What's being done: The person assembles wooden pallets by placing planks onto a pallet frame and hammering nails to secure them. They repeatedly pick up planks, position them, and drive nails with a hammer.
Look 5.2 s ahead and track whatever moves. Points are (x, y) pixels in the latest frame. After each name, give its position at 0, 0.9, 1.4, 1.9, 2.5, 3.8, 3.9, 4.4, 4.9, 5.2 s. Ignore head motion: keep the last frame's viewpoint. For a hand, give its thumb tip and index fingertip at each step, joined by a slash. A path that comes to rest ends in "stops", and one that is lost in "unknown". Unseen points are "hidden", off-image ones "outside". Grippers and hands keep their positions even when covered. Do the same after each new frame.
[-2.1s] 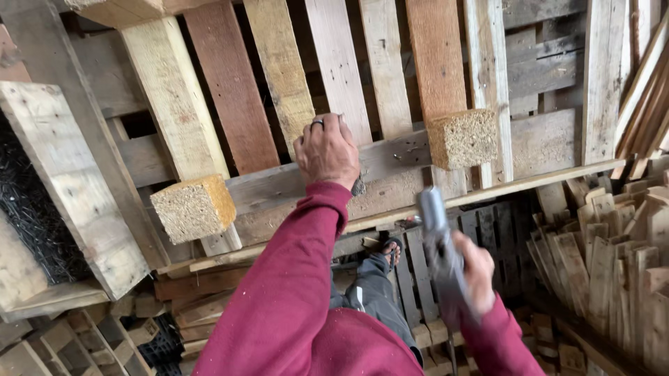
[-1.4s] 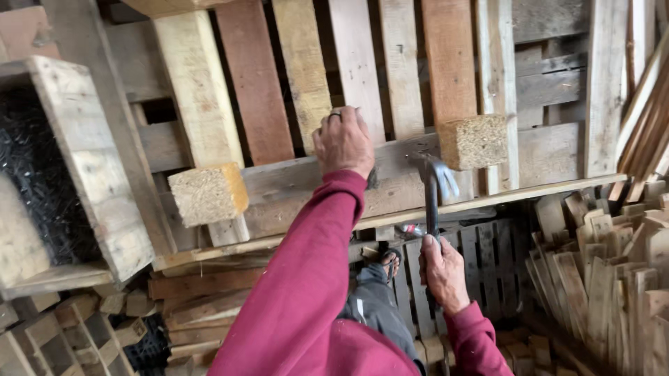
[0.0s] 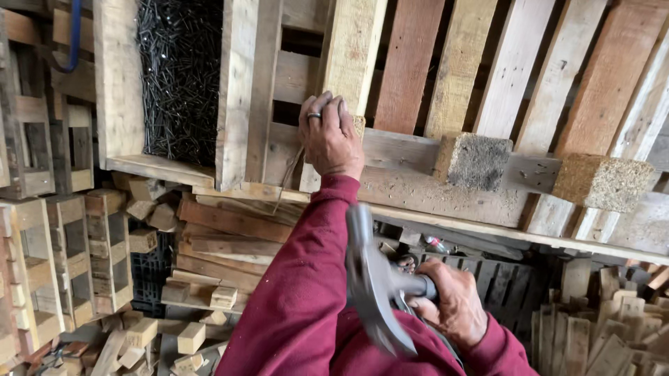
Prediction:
claw hammer: (392, 282) (482, 213) (418, 214) (458, 57) (441, 50) hidden hidden hidden hidden hidden
yellow plank with a large knot: hidden hidden hidden hidden (222, 227) (247, 197) (252, 196) (256, 184) (262, 189) (235, 199)
plank with dark gray streaks: hidden hidden hidden hidden (257, 248) (259, 210) (262, 209) (253, 223) (256, 205) (233, 239)
left hand: (344, 103)/(340, 100) (336, 105)/(334, 96) (353, 116)/(349, 110) (347, 89)/(337, 83) (366, 253)/(355, 246) (297, 220)/(296, 227) (291, 218)/(298, 224) (282, 238)/(297, 232) (287, 195)/(277, 220) (260, 234)/(271, 227)
right hand: (415, 289)/(423, 270) (456, 243)/(444, 250) (420, 239)/(418, 253) (452, 117)/(449, 100) (387, 139)/(396, 134) (268, 210)/(269, 194) (270, 211)/(271, 194) (303, 201)/(309, 196) (304, 206)/(305, 197) (281, 225)/(276, 206)

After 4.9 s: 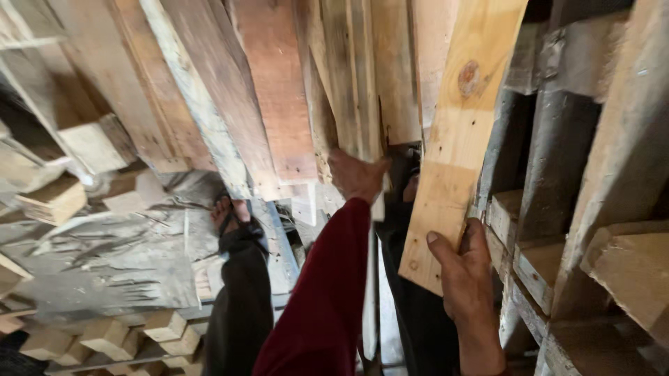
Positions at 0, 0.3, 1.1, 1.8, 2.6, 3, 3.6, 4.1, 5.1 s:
yellow plank with a large knot: (463, 131) (507, 118) outside outside outside hidden hidden hidden hidden
plank with dark gray streaks: (355, 84) (304, 123) outside outside outside (200, 291) (243, 194) (355, 328) hidden
pale cream plank: hidden (333, 148) outside outside outside (229, 264) (263, 191) (372, 295) hidden
tan plank with a gray end: hidden (377, 37) (377, 37) (377, 37) (377, 37) (377, 37) (411, 16) outside hidden
left hand: (402, 147)/(328, 136) (361, 200)/(362, 189) outside outside outside (278, 345)/(271, 311) (300, 301)/(294, 280) (377, 353)/(387, 327) outside
right hand: (429, 228)/(438, 211) (435, 274)/(450, 209) outside outside outside (402, 216)/(397, 232) (396, 154)/(402, 148) outside unknown

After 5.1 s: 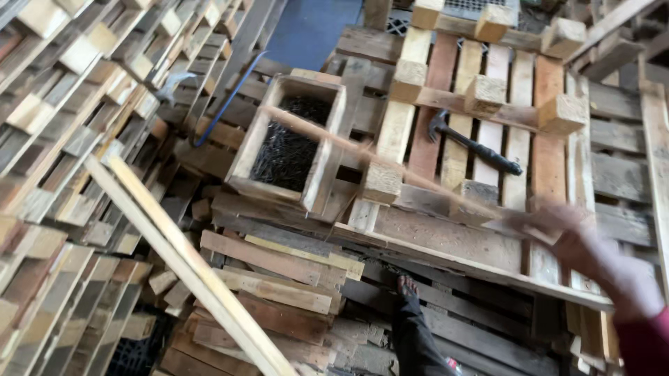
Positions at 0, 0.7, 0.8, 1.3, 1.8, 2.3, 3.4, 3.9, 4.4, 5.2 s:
plank with dark gray streaks: (178, 266) (496, 141) (462, 150) (477, 159) (488, 200) (494, 193) (474, 227) (473, 230) (470, 228) (465, 217)
pale cream plank: (201, 266) (546, 143) (578, 90) (499, 79) stops
tan plank with a gray end: (402, 172) (444, 179) stops
left hand: (298, 337)/(285, 335) (478, 239)/(444, 210) (447, 249)/(404, 230) (391, 255)/(370, 206) (406, 229)/(416, 191) (432, 202)/(426, 202) (398, 253)/(401, 201) (443, 267)/(443, 217) (437, 263)/(440, 217) (445, 242)/(447, 193)
right hand: (519, 238)/(512, 213) (543, 152)/(514, 166) (577, 100)/(532, 116) (555, 98)/(532, 107) (604, 222)/(597, 213) (598, 217)/(609, 206) (525, 278)/(515, 282) (582, 266)/(580, 267) (570, 280)/(567, 278) (570, 257)/(575, 249)

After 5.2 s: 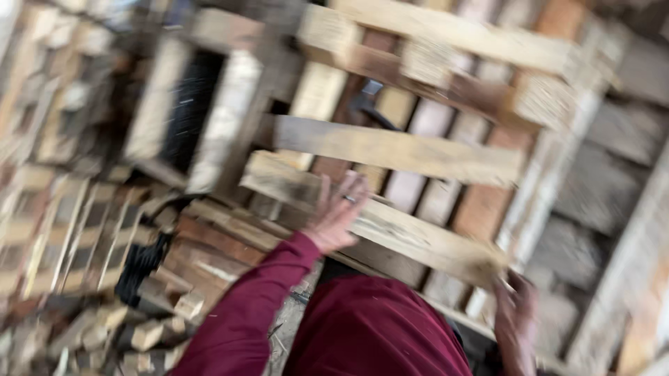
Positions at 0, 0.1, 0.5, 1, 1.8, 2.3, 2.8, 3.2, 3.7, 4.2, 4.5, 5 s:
plank with dark gray streaks: (376, 219) (376, 214) (301, 183) (264, 182) stops
handful of dark nails: hidden hidden hidden hidden (197, 133) (199, 119) (200, 122) (194, 117) (192, 127) (206, 132) (194, 122) (199, 123)
left hand: (354, 238)/(367, 186) (370, 242)/(361, 184) (186, 180)/(196, 174) (158, 168)/(167, 163) (153, 161)/(167, 159) (184, 105)/(197, 106) (181, 121)/(194, 111) (177, 108)/(178, 100) (152, 115)/(177, 110) (185, 122)/(191, 119) (174, 119)/(187, 110) (166, 120)/(184, 118)
right hand: (496, 278)/(512, 268) (502, 258)/(506, 252) (318, 195)/(314, 186) (160, 144)/(150, 127) (196, 135)/(198, 132) (199, 121)/(199, 115) (198, 114)/(199, 113) (201, 102)/(205, 104) (204, 126)/(210, 128) (211, 126)/(219, 126) (195, 117)/(201, 116) (206, 123)/(214, 125)

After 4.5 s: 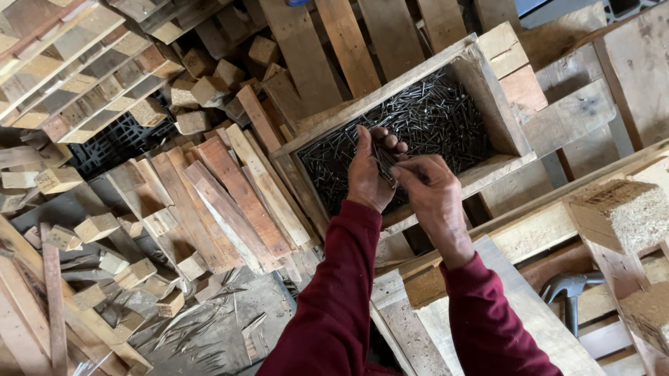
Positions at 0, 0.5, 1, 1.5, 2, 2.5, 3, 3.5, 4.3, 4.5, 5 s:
claw hammer: (571, 312) (571, 312) (571, 312) (571, 312) (571, 312) (560, 333) outside outside outside outside outside
handful of dark nails: (385, 164) (387, 168) (437, 220) (514, 349) outside outside outside outside outside outside outside
left hand: (355, 129)/(381, 136) (350, 131)/(372, 144) (461, 174)/(458, 202) (542, 319)/(539, 323) outside outside outside outside outside outside outside
right hand: (399, 172)/(401, 168) (397, 178)/(398, 179) (451, 235)/(454, 238) (595, 350)/(590, 346) outside/(595, 369) (527, 351)/(554, 340) outside outside outside outside outside

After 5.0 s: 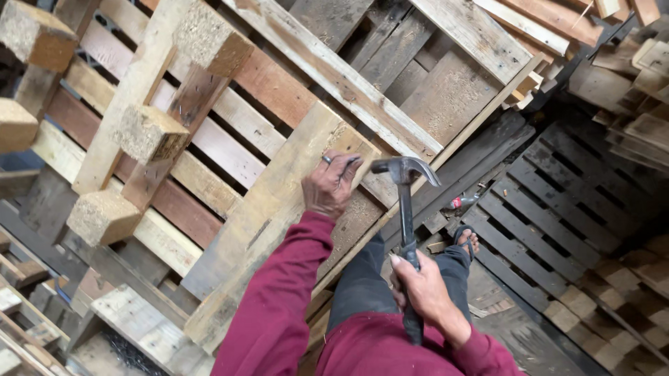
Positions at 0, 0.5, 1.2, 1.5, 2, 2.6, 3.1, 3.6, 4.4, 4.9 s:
claw hammer: (408, 235) (419, 210) (586, 309) (518, 144) (627, 268) (484, 182) (417, 191) (422, 197) (474, 205) (392, 247)
handful of dark nails: (345, 169) (362, 158) (321, 137) (310, 134) (312, 132) (301, 141) (325, 183) (327, 144) (328, 145) (299, 148)
left hand: (360, 162)/(357, 155) (373, 152)/(372, 144) (323, 131)/(321, 122) (313, 125)/(315, 128) (314, 120)/(311, 125) (292, 124)/(297, 125) (305, 159)/(320, 162) (340, 135)/(338, 134) (333, 130)/(326, 120) (294, 132)/(285, 119)
right hand: (397, 259)/(402, 270) (420, 246)/(430, 248) (528, 269)/(482, 236) (549, 212)/(499, 211) (611, 217)/(583, 214) (451, 224)/(452, 222) (428, 219)/(432, 228) (430, 219)/(438, 228) (506, 224)/(466, 205) (501, 248)/(434, 213)

